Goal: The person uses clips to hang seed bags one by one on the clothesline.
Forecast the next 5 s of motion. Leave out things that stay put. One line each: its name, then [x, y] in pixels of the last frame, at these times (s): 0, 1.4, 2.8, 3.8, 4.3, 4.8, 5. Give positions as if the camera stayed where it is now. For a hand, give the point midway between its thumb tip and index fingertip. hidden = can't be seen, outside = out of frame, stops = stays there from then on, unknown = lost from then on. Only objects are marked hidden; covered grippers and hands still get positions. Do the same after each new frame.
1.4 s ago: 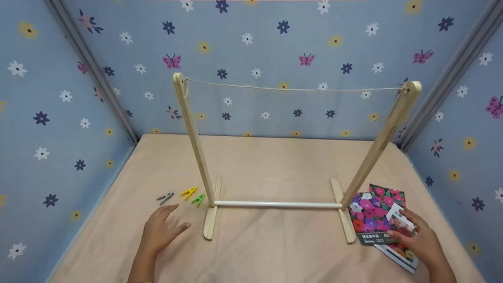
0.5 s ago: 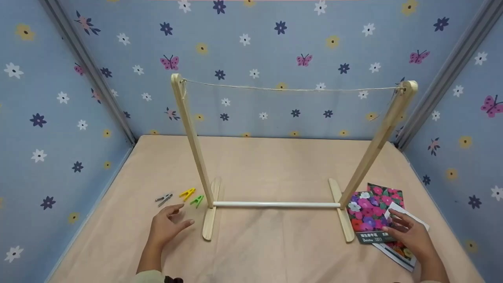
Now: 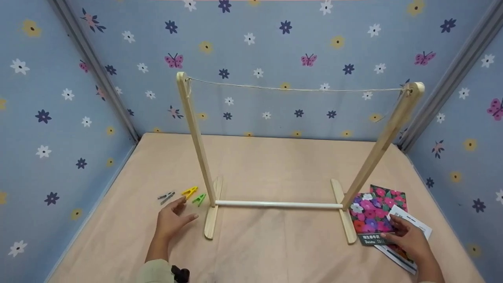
green clip: [199, 199] [200, 200] [190, 202] [195, 193] [208, 190] [226, 187] [233, 185]
dark seed packet with pink, purple and white petunias: [371, 219] [371, 217] [382, 211] [392, 209] [389, 206] [382, 205] [378, 204]
left hand: [186, 202] [195, 198] [183, 199] [187, 192] [199, 187] [218, 184] [223, 181]
right hand: [378, 220] [375, 225] [397, 220] [399, 213] [396, 209] [390, 207] [387, 205]

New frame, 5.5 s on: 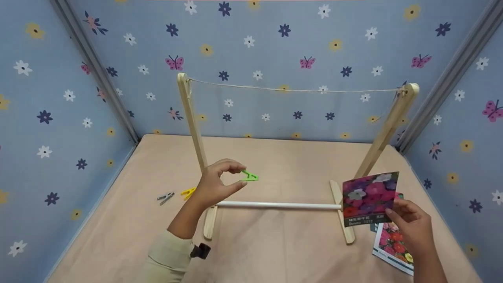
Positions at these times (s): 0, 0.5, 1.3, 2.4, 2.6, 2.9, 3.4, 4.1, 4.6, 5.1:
green clip: [250, 176] [276, 163] [299, 129] [347, 88] [352, 87] [354, 88] [367, 95] [368, 98] [368, 96] [365, 92]
dark seed packet with pink, purple and white petunias: [369, 198] [366, 190] [360, 179] [360, 158] [361, 154] [361, 148] [363, 138] [364, 135] [365, 134] [351, 132]
left hand: [241, 172] [267, 159] [291, 123] [341, 80] [344, 78] [349, 76] [363, 81] [366, 88] stops
right hand: [380, 200] [380, 194] [377, 183] [376, 165] [376, 161] [375, 157] [376, 148] [377, 146] [379, 147] [383, 149]

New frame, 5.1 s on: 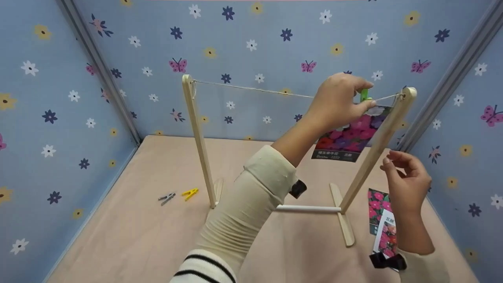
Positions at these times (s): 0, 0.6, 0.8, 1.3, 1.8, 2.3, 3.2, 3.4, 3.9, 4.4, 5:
left hand: [367, 92] [363, 90] [360, 96] [341, 123] [313, 140] [289, 161] [252, 175] [243, 177] [217, 184] [190, 185] [179, 188]
right hand: [382, 152] [385, 156] [386, 159] [385, 166] [384, 172] [382, 182] [389, 194] [392, 196] [403, 202] [418, 209] [434, 217]

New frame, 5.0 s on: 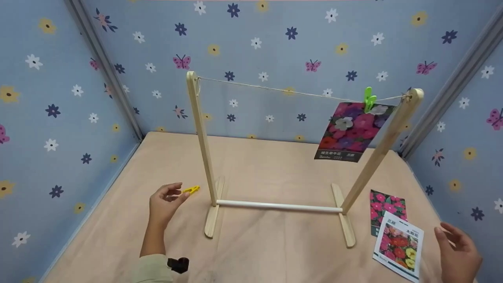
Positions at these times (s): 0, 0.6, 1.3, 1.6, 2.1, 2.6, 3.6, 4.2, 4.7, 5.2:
yellow clip: [192, 189] [192, 189] [192, 189] [192, 189] [192, 189] [192, 189] [201, 199] stops
white seed packet with red and yellow flowers: [398, 246] [398, 246] [398, 246] [394, 244] [392, 244] [392, 244] [391, 244] [386, 242] [381, 244] [385, 247]
left hand: [181, 185] [179, 189] [181, 193] [183, 193] [187, 194] [181, 189] [191, 199] stops
right hand: [436, 220] [432, 230] [414, 237] [410, 237] [407, 244] [407, 247] [400, 249] [395, 248] [395, 250] [399, 246]

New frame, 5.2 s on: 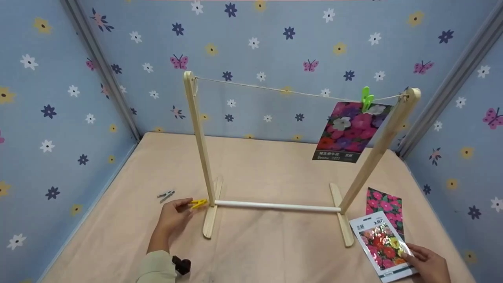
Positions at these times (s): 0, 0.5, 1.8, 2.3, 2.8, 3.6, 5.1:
yellow clip: [199, 204] [201, 204] [210, 205] [221, 201] [230, 193] [252, 176] [286, 105]
white seed packet with red and yellow flowers: [383, 246] [391, 240] [378, 222] [365, 215] [350, 210] [333, 199] [318, 167]
left hand: [187, 202] [189, 202] [199, 204] [209, 198] [219, 193] [240, 172] [272, 98]
right hand: [397, 245] [404, 239] [389, 227] [378, 221] [364, 217] [349, 205] [337, 174]

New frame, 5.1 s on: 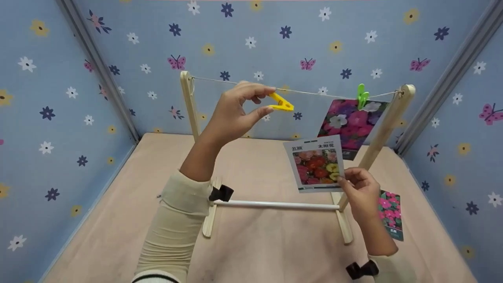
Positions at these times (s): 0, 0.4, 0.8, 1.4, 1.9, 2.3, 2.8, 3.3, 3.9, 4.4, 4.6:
yellow clip: [282, 103] [287, 89] [290, 86] [288, 89] [293, 93] stops
white seed packet with red and yellow flowers: [316, 164] [310, 153] [308, 141] [303, 133] [301, 131] [300, 130] [300, 132] [301, 132] [297, 130] [284, 132] [284, 132]
left hand: [268, 97] [275, 79] [279, 74] [279, 78] [285, 81] stops
right hand: [335, 171] [327, 163] [322, 153] [317, 146] [314, 144] [312, 145] [315, 145] [315, 145] [316, 150] [324, 155] [327, 156]

